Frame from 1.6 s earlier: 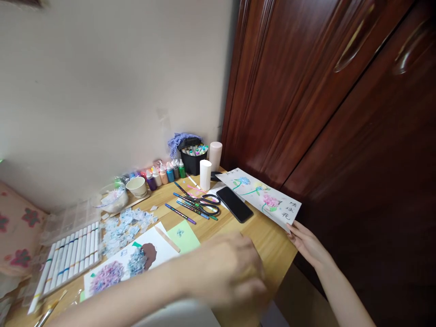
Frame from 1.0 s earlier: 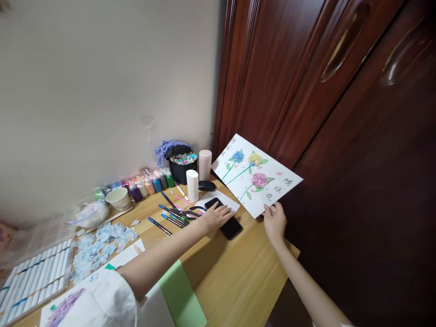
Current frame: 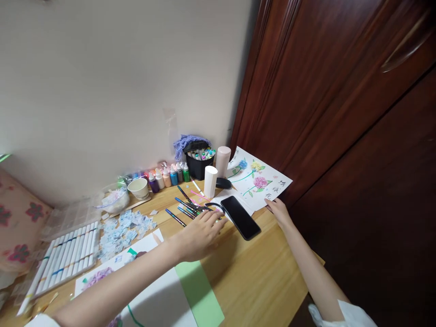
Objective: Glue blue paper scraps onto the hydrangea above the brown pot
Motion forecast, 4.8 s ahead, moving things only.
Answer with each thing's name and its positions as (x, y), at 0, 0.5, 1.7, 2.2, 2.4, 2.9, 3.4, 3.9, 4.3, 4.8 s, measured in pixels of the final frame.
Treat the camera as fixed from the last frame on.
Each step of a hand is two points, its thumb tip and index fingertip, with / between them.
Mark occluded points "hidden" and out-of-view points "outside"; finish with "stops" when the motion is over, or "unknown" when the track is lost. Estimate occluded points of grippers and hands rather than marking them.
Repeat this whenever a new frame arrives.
wooden craft stick: (157, 239) hidden (162, 243) (169, 242) (168, 240) (151, 271) (153, 269) (150, 271) (134, 271) (150, 251)
left hand: (218, 246)/(227, 222) (158, 266)/(175, 245) outside/(120, 322) (137, 270)/(137, 273) (134, 267)/(134, 273) (137, 269)/(137, 271) (140, 268)/(140, 270) (121, 266)/(125, 272) (110, 269)/(114, 278) outside
right hand: (264, 199)/(264, 197) (271, 202)/(274, 203) (174, 247)/(171, 246) (178, 241)/(180, 242) (180, 240)/(181, 244) (167, 259)/(167, 262) (169, 261)/(168, 262) (167, 262)/(165, 264) (147, 260)/(148, 268) (161, 244)/(167, 246)

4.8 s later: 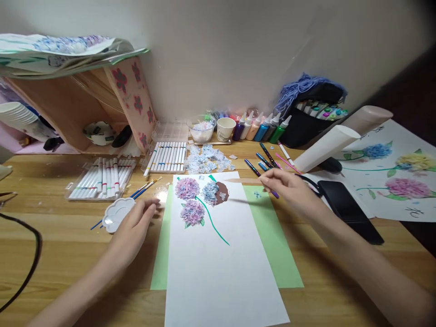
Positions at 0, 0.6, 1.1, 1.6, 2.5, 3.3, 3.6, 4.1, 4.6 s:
white sheet with hydrangea collage: (218, 243) (218, 250) (193, 246) (189, 250) stops
wooden craft stick: (249, 178) (247, 189) (252, 199) (252, 192) (269, 209) (264, 209) (261, 208) (246, 197) (260, 198)
left hand: (158, 202)/(161, 202) (178, 228)/(178, 218) (186, 192)/(187, 187) (223, 212)/(219, 217) (235, 199)/(231, 203) (234, 197)/(231, 203) (239, 229)/(231, 238) (237, 268)/(227, 276) (236, 269)/(226, 276)
right hand: (259, 178)/(261, 184) (261, 194)/(258, 193) (272, 189)/(266, 188) (273, 194)/(267, 196) (300, 204)/(289, 221) (286, 210)/(278, 223) (281, 209)/(275, 222) (248, 181)/(255, 198) (284, 182)/(280, 204)

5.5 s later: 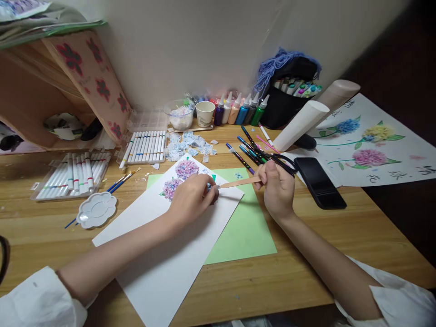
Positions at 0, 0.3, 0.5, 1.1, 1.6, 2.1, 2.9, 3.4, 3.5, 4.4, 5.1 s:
wooden craft stick: (243, 182) (245, 182) (245, 182) (243, 182) (237, 184) (234, 184) (230, 172) (238, 179) (237, 181) (238, 177) (245, 160)
left hand: (212, 187)/(212, 191) (210, 187)/(208, 192) (212, 183)/(209, 190) (213, 184)/(209, 190) (212, 183)/(208, 189) (223, 231)/(216, 240) (221, 238)/(215, 244) (211, 197)/(207, 188) (211, 194)/(214, 186) (152, 120)/(161, 117) (145, 221)/(129, 232)
right hand: (272, 161)/(264, 183) (275, 162)/(267, 184) (273, 164)/(265, 184) (272, 167)/(263, 187) (255, 174)/(252, 191) (247, 175)/(247, 191) (245, 146)/(246, 169) (259, 151)/(259, 173) (255, 154)/(257, 176) (247, 162)/(242, 171) (270, 153)/(264, 153)

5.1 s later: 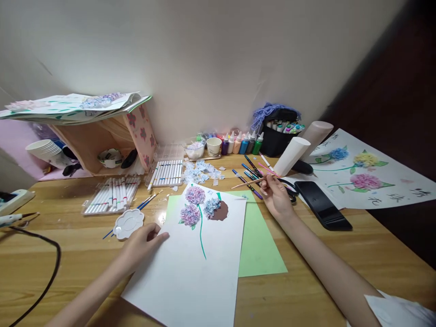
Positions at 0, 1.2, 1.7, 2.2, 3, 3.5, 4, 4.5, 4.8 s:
wooden craft stick: (249, 183) (262, 188) (234, 196) (229, 201) (225, 200) (224, 200) (243, 202) hidden hidden
clear tray of pink-banded markers: (112, 195) (112, 195) (112, 195) (112, 195) (112, 195) (112, 195) (112, 195) (118, 197) (120, 199)
small blue paper flower scrap: (247, 197) (244, 197) (208, 203) (208, 202) (205, 201) (205, 201) hidden hidden hidden
left hand: (169, 232)/(156, 242) (238, 194)/(238, 197) (204, 205)/(202, 208) (205, 204)/(203, 206) (211, 248)/(205, 257) (210, 250)/(205, 257) (152, 208)/(153, 214) (101, 200)/(97, 200) (96, 201)/(95, 204)
right hand: (267, 176)/(264, 177) (278, 174)/(271, 180) (238, 193)/(245, 191) (230, 203)/(234, 198) (225, 203)/(228, 198) (224, 203)/(226, 199) (246, 185)/(249, 187) (163, 179)/(159, 182) (157, 182)/(154, 185)

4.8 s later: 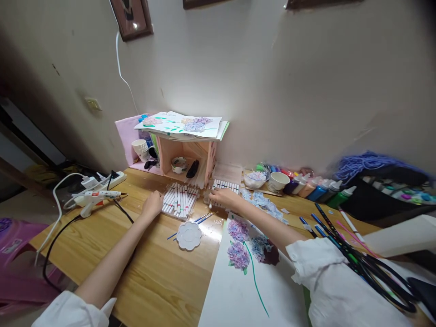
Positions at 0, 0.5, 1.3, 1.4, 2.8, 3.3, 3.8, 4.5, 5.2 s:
clear tray of pink-banded markers: (178, 200) (172, 203) (168, 205) (169, 206) hidden (230, 167) (230, 163) (232, 167) (228, 165)
clear tray of blue-banded markers: (225, 191) (222, 192) (228, 179) (226, 174) (231, 175) stops
left hand: (164, 196)/(161, 197) (160, 201)/(157, 200) (147, 202)/(149, 207) (147, 202)/(149, 208) unknown
right hand: (215, 198)/(211, 199) (218, 201)/(218, 201) (232, 193)/(228, 194) (230, 186)/(228, 187) (276, 181)/(270, 180) (262, 185)/(258, 180) (275, 177)/(270, 177) (275, 183)/(272, 184) (271, 183)/(267, 185)

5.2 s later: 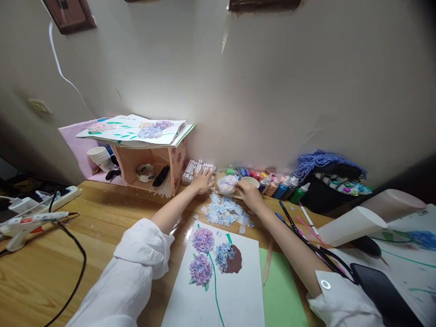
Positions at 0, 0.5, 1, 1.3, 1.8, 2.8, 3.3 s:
wooden craft stick: (268, 261) (268, 261) (268, 261) (268, 261) (276, 266) (263, 276) (271, 272)
left hand: (214, 182)/(214, 172) (200, 207)/(205, 192) (190, 241)/(191, 231) (188, 244)/(186, 238) (193, 255)/(190, 242) (238, 259)/(235, 260) (237, 268)/(236, 271)
right hand: (236, 187)/(233, 189) (232, 186)/(226, 188) (248, 214)/(243, 213) (282, 259)/(278, 261) (272, 257)/(278, 252) (270, 281)/(278, 288) (269, 270)/(271, 270)

